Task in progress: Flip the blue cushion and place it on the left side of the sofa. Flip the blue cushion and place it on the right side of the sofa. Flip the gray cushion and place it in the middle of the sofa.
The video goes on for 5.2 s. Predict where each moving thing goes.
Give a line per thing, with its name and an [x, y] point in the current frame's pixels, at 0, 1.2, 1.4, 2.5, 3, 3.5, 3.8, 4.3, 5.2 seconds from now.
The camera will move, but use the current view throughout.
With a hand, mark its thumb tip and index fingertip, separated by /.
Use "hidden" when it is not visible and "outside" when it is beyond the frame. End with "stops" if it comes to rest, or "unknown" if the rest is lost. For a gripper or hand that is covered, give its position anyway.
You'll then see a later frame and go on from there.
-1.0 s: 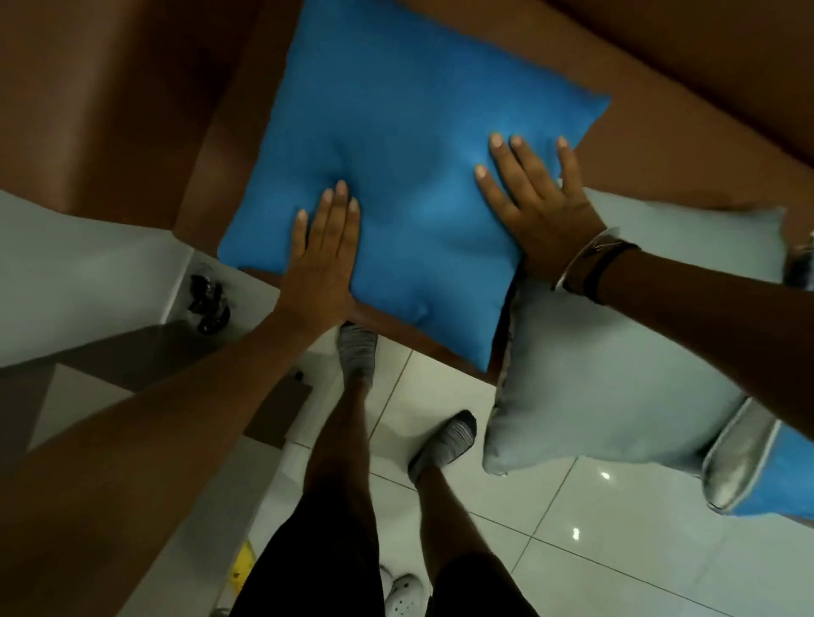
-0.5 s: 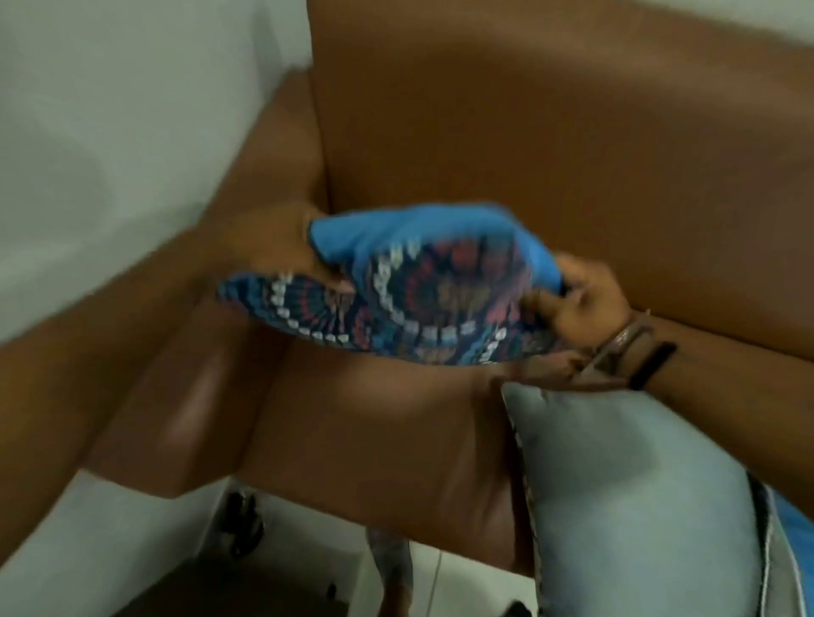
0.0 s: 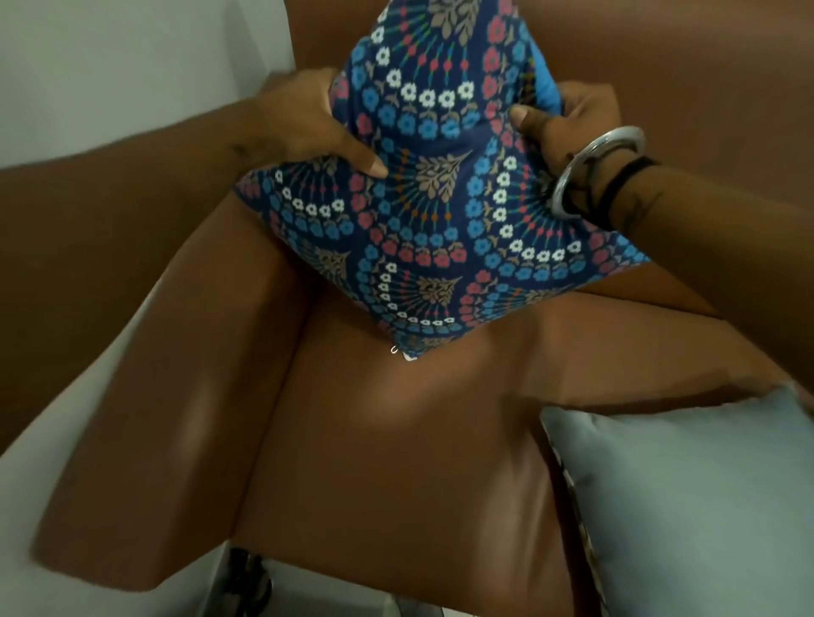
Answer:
blue cushion with patterned front: [435, 191] hidden hidden hidden hidden hidden hidden [437, 214] [437, 214]
gray cushion with cream floral front: [697, 519] [697, 519] [697, 519] [697, 519] [697, 519] [697, 519] [697, 519] [697, 519] outside
left hand: [388, 178]/[387, 115] outside outside outside outside outside outside outside outside/[798, 350]
right hand: [515, 109]/[526, 121] outside outside outside outside outside outside outside outside

